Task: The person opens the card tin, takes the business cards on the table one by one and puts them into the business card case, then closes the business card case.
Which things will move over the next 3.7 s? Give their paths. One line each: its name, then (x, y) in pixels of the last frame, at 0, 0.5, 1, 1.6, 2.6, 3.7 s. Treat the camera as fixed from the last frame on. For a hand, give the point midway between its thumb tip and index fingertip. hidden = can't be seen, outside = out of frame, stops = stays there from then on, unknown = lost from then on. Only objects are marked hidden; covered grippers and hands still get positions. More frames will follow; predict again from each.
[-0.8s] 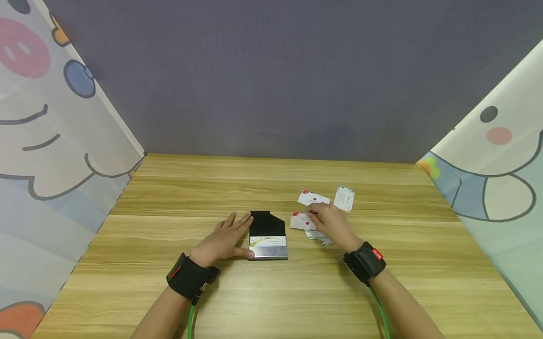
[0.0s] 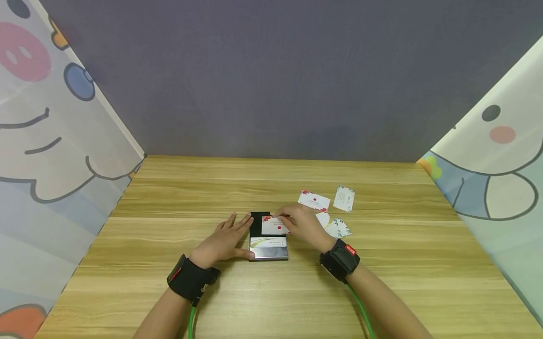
white business card with red flowers: (275, 225) (265, 231) (266, 237) (267, 239) stops
white business card with gold stripe: (322, 220) (322, 220) (322, 220) (322, 220) (322, 220) (311, 226)
right hand: (276, 220) (263, 226) (265, 231) (267, 238) (269, 243) (316, 228)

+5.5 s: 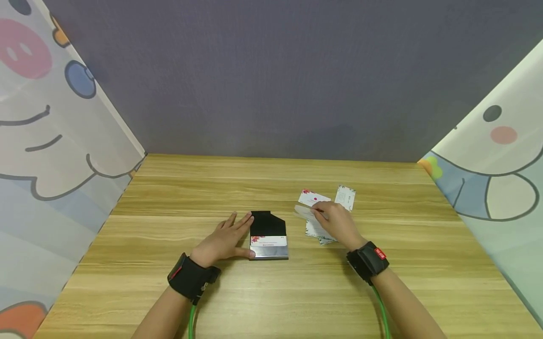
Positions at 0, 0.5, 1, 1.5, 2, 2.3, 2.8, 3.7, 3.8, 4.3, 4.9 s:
white business card with gold stripe: (308, 214) (288, 220) (270, 227) (267, 231) (267, 235) (267, 236) (267, 240) stops
right hand: (313, 215) (292, 218) (272, 225) (266, 228) (268, 230) (268, 234) (268, 243) (274, 241) (278, 239) (304, 232) (325, 232)

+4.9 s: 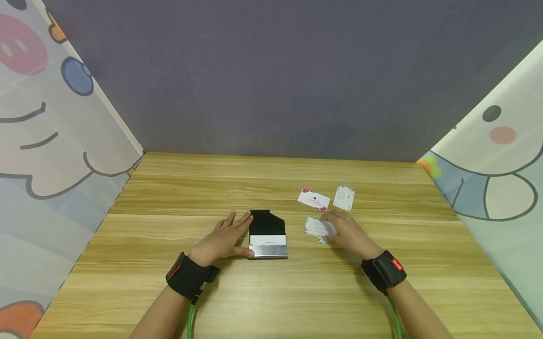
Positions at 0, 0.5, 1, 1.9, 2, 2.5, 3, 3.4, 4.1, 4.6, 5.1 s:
white business card with leafy border: (320, 228) (320, 228) (320, 228) (320, 228) (320, 227) (307, 223) (287, 223) (272, 225) (267, 231) (267, 235) (267, 238)
right hand: (325, 232) (325, 233) (323, 232) (326, 222) (326, 220) (314, 217) (292, 216) (276, 218) (269, 225) (268, 230) (268, 241)

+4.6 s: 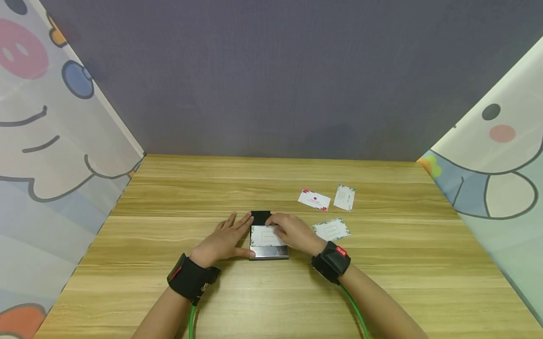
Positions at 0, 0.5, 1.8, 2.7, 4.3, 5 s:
right hand: (269, 231) (268, 241) (270, 244) (324, 234) (336, 233) (336, 225)

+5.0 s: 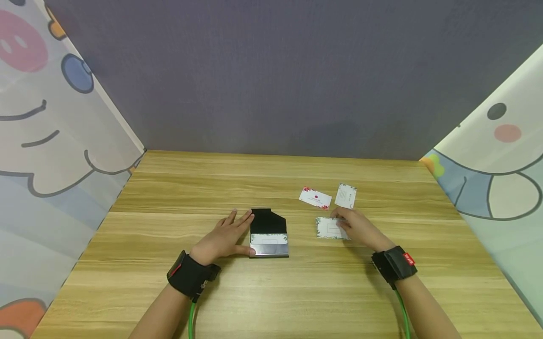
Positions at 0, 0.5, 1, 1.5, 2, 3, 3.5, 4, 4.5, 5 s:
white business card with leafy border: (331, 227) (320, 221) (301, 220) (282, 221) (268, 224) (267, 234) (267, 239) stops
right hand: (337, 224) (325, 217) (305, 215) (286, 215) (272, 218) (270, 230) (269, 242) (269, 242) (273, 237) (302, 231)

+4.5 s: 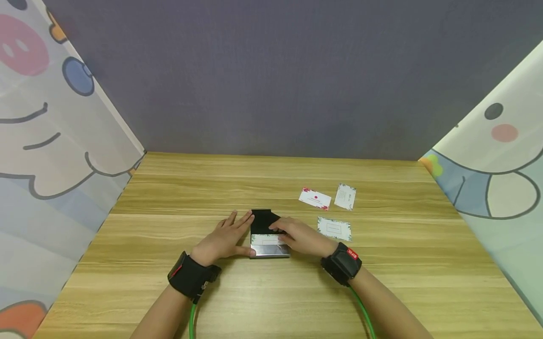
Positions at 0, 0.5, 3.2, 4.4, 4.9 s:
white business card with leafy border: (334, 228) (334, 228) (332, 226) (315, 222) (295, 220)
right hand: (273, 237) (302, 231) (339, 231) (322, 219) (299, 216)

